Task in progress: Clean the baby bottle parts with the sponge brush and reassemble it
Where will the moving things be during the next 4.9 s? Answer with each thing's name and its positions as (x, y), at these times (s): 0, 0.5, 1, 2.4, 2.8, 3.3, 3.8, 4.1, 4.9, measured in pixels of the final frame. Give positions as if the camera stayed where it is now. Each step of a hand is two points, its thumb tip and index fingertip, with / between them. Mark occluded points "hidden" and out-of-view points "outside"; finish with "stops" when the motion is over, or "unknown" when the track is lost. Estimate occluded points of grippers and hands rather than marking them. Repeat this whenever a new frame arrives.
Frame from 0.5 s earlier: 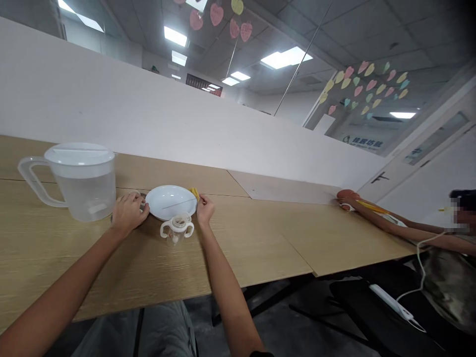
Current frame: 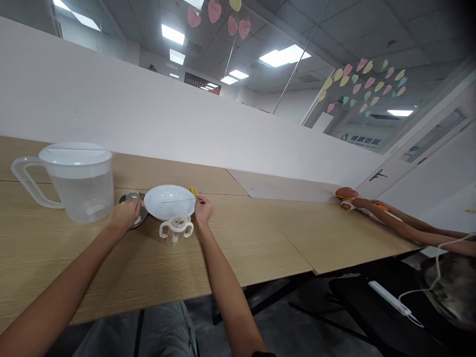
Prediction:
white screw collar ring: hidden (154, 206) (180, 200) (178, 217) stops
clear silicone nipple with straw: hidden (146, 204) (175, 190) (178, 211) stops
left hand: (141, 201)/(138, 207) (141, 193)/(140, 204) (157, 205)/(158, 191) (180, 229)/(173, 206) (180, 229)/(173, 207) (180, 230)/(173, 214) (180, 230)/(172, 216) (181, 229)/(176, 213) (178, 229)/(176, 213)
right hand: (199, 198)/(197, 196) (204, 185)/(198, 183) (168, 203)/(176, 188) (182, 222)/(176, 209) (187, 201)/(180, 201) (181, 212)/(179, 207) (183, 204)/(187, 214) (185, 205)/(181, 205) (172, 219)/(179, 213)

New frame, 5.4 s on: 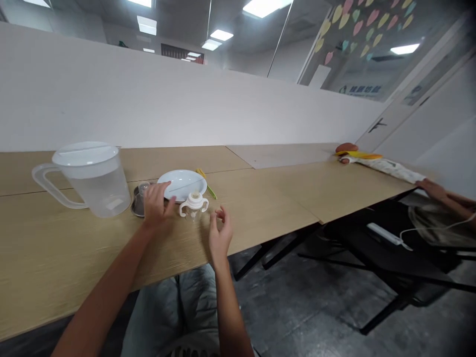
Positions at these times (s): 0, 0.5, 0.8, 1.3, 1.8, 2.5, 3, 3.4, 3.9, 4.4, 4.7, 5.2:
clear bottle cap: (144, 191) (147, 191) (149, 192) (191, 186) (194, 194) (196, 194) (191, 196) (192, 195) (196, 193) (209, 169) (195, 178) (186, 184)
left hand: (173, 199)/(170, 185) (154, 195)/(148, 186) (152, 193)/(147, 186) (192, 196)/(186, 181) (197, 202)/(189, 182) unknown
right hand: (213, 216)/(220, 208) (208, 220)/(207, 217) (211, 220)/(208, 218) (207, 219)/(205, 214) (206, 219)/(203, 215) (202, 193)/(202, 183) (189, 191)/(187, 184) (188, 192)/(187, 185) (188, 194)/(191, 183) (197, 172)/(206, 162) (188, 183)/(192, 171) (187, 195)/(184, 191)

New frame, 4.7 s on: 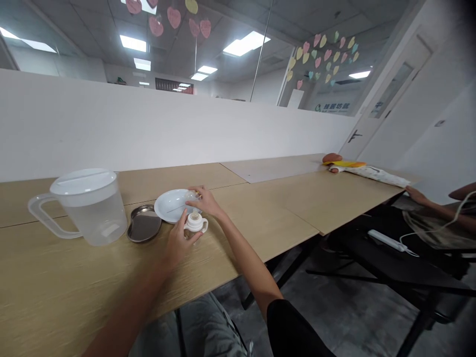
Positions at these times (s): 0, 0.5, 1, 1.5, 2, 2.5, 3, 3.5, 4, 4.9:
clear bottle cap: (193, 196) (184, 204) (176, 211) stops
white screw collar ring: (194, 220) (194, 220) (195, 219) (195, 219) (195, 220) (196, 202) (193, 185) (180, 204) (192, 199) (193, 200)
clear silicone nipple with straw: (195, 214) (195, 214) (195, 211) (195, 214) (195, 213) (197, 193) (195, 179) (185, 199) (197, 197) (198, 197)
left hand: (200, 231)/(188, 208) (200, 231)/(188, 209) (200, 230)/(187, 209) (199, 230)/(189, 208) (200, 230)/(188, 208) (200, 230)/(187, 206) (185, 219)/(181, 206) (176, 217)/(182, 213) (176, 216)/(181, 217) (185, 220)/(188, 218)
right hand: (186, 202)/(189, 189) (186, 214)/(183, 210) (187, 201)/(191, 209) (193, 225)/(185, 208) (196, 209)/(193, 210) (200, 186)/(194, 186) (198, 175)/(194, 173) (186, 195)/(185, 195) (201, 192)/(200, 193) (201, 193)/(201, 194)

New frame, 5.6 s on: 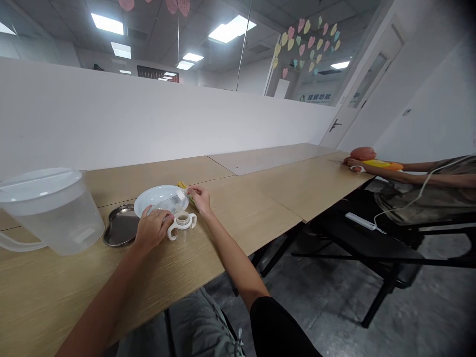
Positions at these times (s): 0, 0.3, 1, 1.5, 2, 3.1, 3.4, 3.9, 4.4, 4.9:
clear plastic pitcher with lid: (57, 211) (57, 211) (57, 211) (57, 211) (57, 211) (57, 211) (57, 211) (57, 211) (79, 194) (111, 185)
white screw collar ring: (180, 195) (180, 196) (171, 206) (173, 207) (171, 207) (179, 207) (175, 206) stops
clear silicone nipple with straw: (186, 192) (186, 192) (177, 203) (179, 203) (177, 203) hidden hidden hidden hidden hidden
left hand: (171, 216)/(171, 218) (169, 216)/(170, 214) (172, 214)/(172, 201) (174, 217)/(174, 203) (172, 218)/(170, 203) (157, 214)/(159, 215) (158, 214)/(159, 214) unknown
right hand: (189, 188)/(189, 189) (189, 188)/(188, 189) (173, 207)/(171, 198) (177, 205)/(175, 200) (176, 204)/(177, 198) (182, 199)/(182, 199) (187, 195)/(185, 196) (202, 198)/(201, 190) (198, 201)/(198, 194) (196, 203)/(193, 197)

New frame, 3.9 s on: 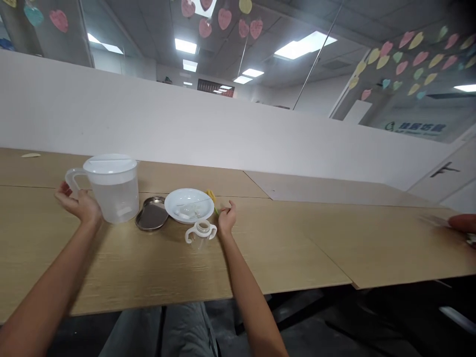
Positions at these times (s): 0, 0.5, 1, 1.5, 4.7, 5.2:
clear plastic pitcher with lid: (115, 188) (134, 176) (157, 175) (159, 175) (118, 185) (118, 185)
yellow sponge brush with green handle: (213, 201) (223, 202) (223, 200) (223, 201) (230, 197) (228, 196)
right hand: (227, 210)/(229, 201) (223, 211)/(224, 204) stops

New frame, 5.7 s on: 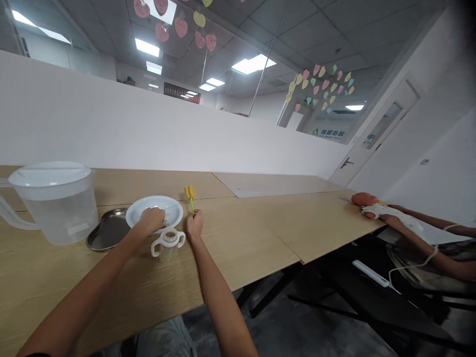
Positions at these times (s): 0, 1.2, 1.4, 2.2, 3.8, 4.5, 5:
yellow sponge brush with green handle: (192, 201) (181, 198) (178, 199) (178, 200) (182, 200) stops
clear silicone nipple with straw: hidden (160, 186) (163, 188) (164, 190) (145, 192) hidden hidden
left hand: (162, 226)/(160, 224) (162, 187)/(158, 189) (164, 189)/(160, 190) (164, 190)/(162, 190) (147, 180)/(147, 184) (135, 202)/(118, 209) (154, 213)/(152, 209)

